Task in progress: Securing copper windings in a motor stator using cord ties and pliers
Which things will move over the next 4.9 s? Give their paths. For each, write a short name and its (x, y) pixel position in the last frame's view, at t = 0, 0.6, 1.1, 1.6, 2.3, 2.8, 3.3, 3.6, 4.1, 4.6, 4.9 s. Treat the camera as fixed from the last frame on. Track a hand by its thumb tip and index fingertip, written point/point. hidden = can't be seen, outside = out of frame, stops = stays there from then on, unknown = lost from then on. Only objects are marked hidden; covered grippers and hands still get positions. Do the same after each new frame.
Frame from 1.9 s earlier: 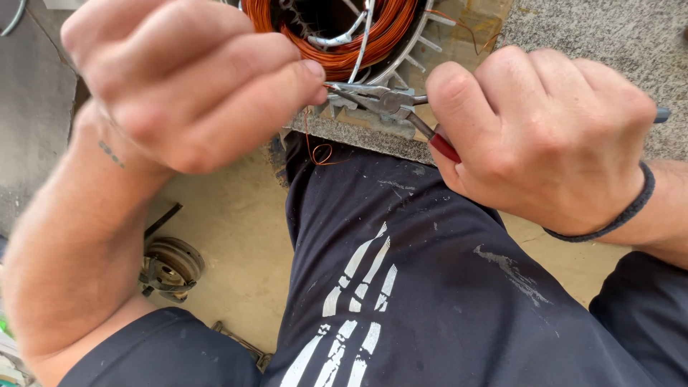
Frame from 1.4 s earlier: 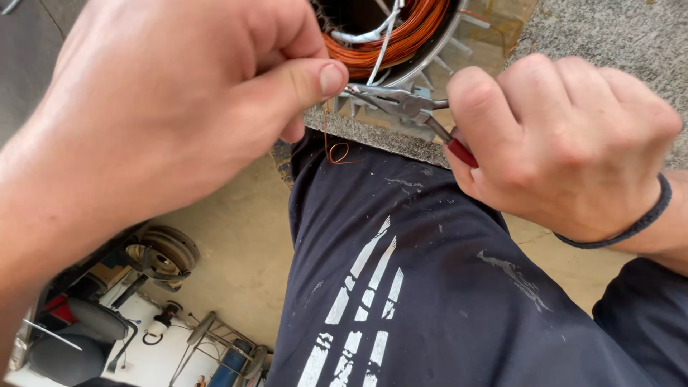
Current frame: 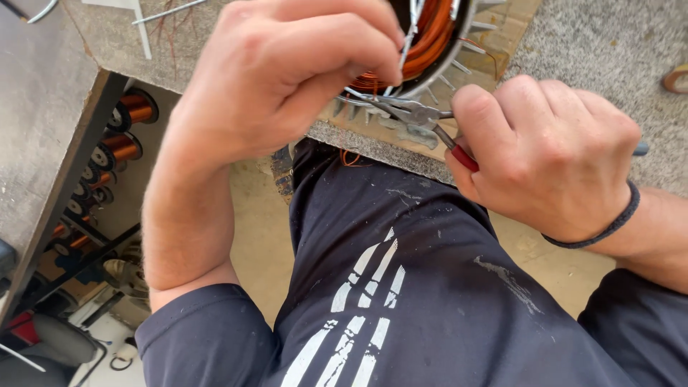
red-handled needle-nose pliers: (428, 117) (435, 110) (437, 112) (437, 111) (439, 110) (448, 113) (442, 113) (437, 120) (438, 120) (433, 121) (432, 119)
copper wire leads with white sleeves: (363, 97) (374, 96) (372, 95) (377, 91) (373, 97) (389, 94) (401, 91) (394, 97) (372, 97) (369, 101) (360, 99)
left hand: (373, 41)/(387, 76) (342, 70)/(368, 73) (326, 72)/(319, 81) (341, 77)/(356, 78) (293, 35)/(319, 58) (321, 67)/(315, 99) (363, 63)/(354, 83) (346, 44)/(342, 72) (294, 108)/(335, 96) (347, 101)/(300, 96) (301, 86)/(322, 98)
right hand: (482, 120)/(486, 117) (480, 123)/(488, 110) (479, 126)/(489, 114) (478, 126)/(489, 112) (473, 123)/(488, 111) (471, 119)/(489, 103) (460, 119)/(481, 102) (479, 116)/(479, 105) (475, 120)/(480, 108) stops

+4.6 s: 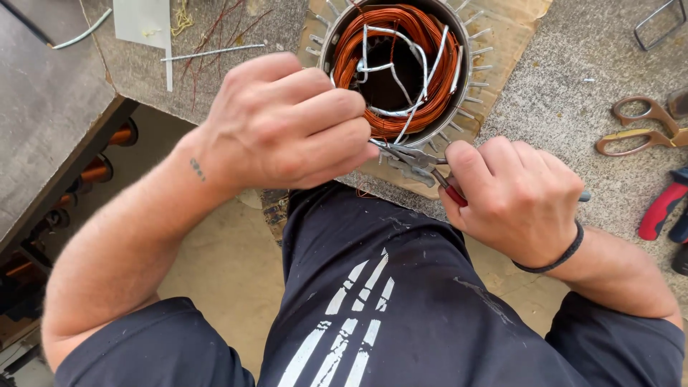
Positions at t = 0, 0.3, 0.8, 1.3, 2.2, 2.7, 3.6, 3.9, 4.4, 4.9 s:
red-handled needle-nose pliers: (428, 163) (427, 161) (427, 162) (428, 164) (428, 164) (427, 164) (432, 163) (416, 177) (419, 180) (514, 207)
left hand: (380, 144)/(340, 138) (350, 131)/(356, 140) (351, 122)/(363, 134) (336, 123)/(358, 139) (361, 107)/(367, 126) (391, 120)/(362, 140) (432, 235)/(444, 206) (431, 202)/(468, 181) (438, 217)/(499, 188) (342, 260)/(377, 239)
right hand: (461, 166)/(465, 156) (464, 166)/(463, 155) (459, 168)/(463, 155) (460, 167)/(463, 156) (460, 171)/(464, 158) (459, 171)/(463, 157) (440, 178)/(458, 150) (430, 186)/(467, 121) (426, 195)/(490, 144) (496, 208)/(497, 153)

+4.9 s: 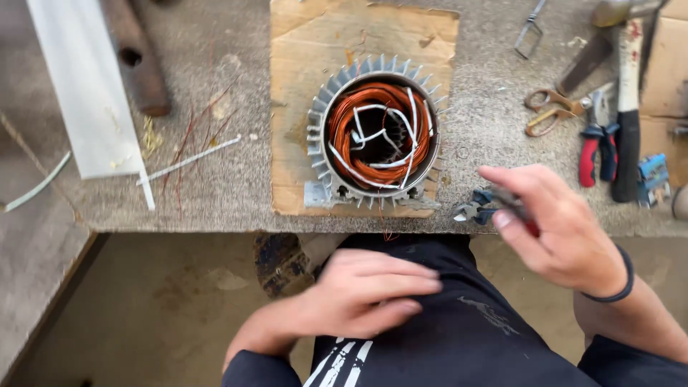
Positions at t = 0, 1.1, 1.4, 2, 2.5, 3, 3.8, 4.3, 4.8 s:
red-handled needle-nose pliers: (514, 206) (446, 157) (453, 156) (446, 184) (454, 170) (458, 156) (448, 193) (463, 172) hidden
copper wire leads with white sleeves: (396, 189) (409, 184) (404, 183) (406, 181) (412, 199) (408, 195) (405, 187) (412, 194) (395, 192)
left hand: (414, 305)/(433, 275) (406, 178)/(410, 178) (402, 192)/(383, 164) (410, 182)/(396, 182) (410, 183)/(409, 191) (414, 178)/(401, 190) (401, 175)/(386, 187) (407, 175)/(400, 194) (387, 159)/(391, 187)
right hand: (500, 211)/(484, 171) (493, 138)/(449, 106) (498, 156)/(459, 110) (477, 198)/(465, 145) (478, 142)/(464, 137) (469, 131)/(440, 108) (454, 205)/(470, 147) (487, 153)/(479, 144) unknown

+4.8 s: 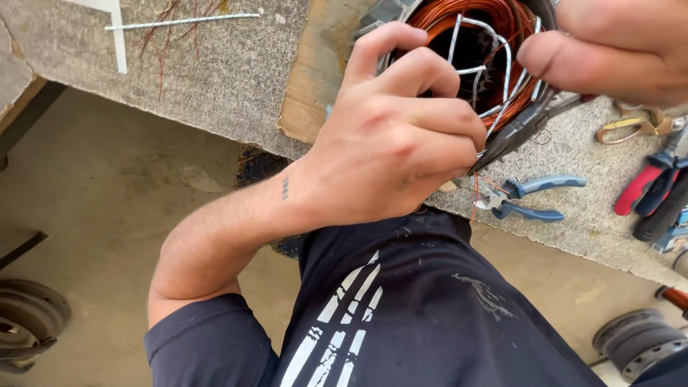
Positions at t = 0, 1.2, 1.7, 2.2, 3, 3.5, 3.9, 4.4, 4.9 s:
red-handled needle-nose pliers: hidden (530, 196) (533, 181) (536, 163) (503, 176) (585, 163) (602, 170) (631, 181) (591, 103)
copper wire leads with white sleeves: (475, 175) (494, 184) (456, 163) (451, 172) (485, 178) (508, 185) (463, 164) (457, 170) (457, 170)
left hand: (468, 119)/(451, 159) (448, 114)/(428, 145) (427, 113)/(411, 141) (435, 117)/(410, 140) (442, 136)/(419, 140) (442, 122)/(416, 145) (445, 109)/(418, 136) (397, 120)/(432, 120) (178, 197)/(302, 135)

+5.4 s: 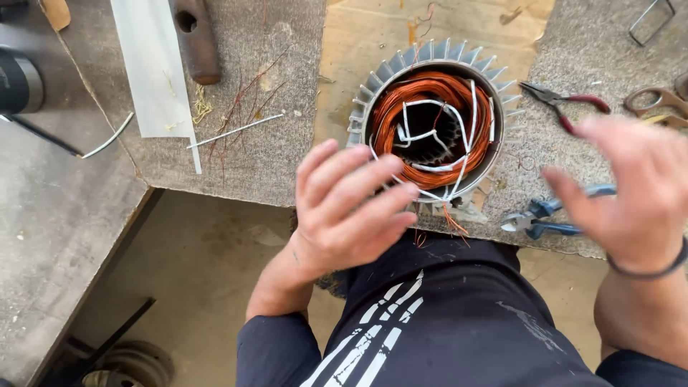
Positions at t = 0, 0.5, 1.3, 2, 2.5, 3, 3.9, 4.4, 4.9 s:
copper wire leads with white sleeves: (446, 209) (431, 189) (450, 196) (458, 195) (455, 197) (445, 202) (458, 196) (455, 195) (444, 187)
left hand: (413, 215)/(413, 187) (430, 194)/(432, 191) (435, 180)/(432, 182) (422, 174)/(416, 199) (428, 182)/(418, 196) (406, 180)/(410, 203) (404, 175)/(408, 197) (426, 179)/(411, 195) (398, 177)/(407, 198)
right hand: (545, 170)/(581, 125) (417, 217)/(429, 197) (460, 204)/(472, 177) (478, 200)/(477, 216) (456, 216)/(462, 196) (472, 265)/(469, 265) (470, 216)/(478, 203) (465, 215)/(467, 209) (475, 212)/(455, 188)

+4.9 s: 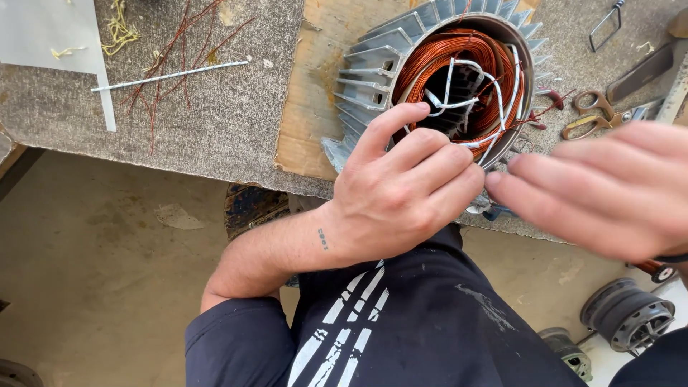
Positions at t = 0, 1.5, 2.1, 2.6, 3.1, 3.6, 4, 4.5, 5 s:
copper wire leads with white sleeves: (486, 172) (488, 176) (488, 170) (485, 171) (491, 174) (494, 179) (503, 173) (497, 178) (494, 171)
left hand: (467, 157)/(455, 182) (463, 151)/(459, 173) (472, 149)/(464, 171) (471, 158)/(466, 173) (477, 148)/(472, 168) (478, 156)/(475, 168) (480, 158)/(492, 156) (493, 159)/(483, 169) (491, 153)/(478, 170)
right hand: (531, 200)/(499, 173) (502, 202)/(502, 171) (495, 179)/(504, 205) (523, 186)/(501, 160) (495, 174)/(508, 208) (500, 195)/(508, 170) (493, 178)/(503, 149) (503, 166)/(492, 148) (504, 166)/(489, 152)

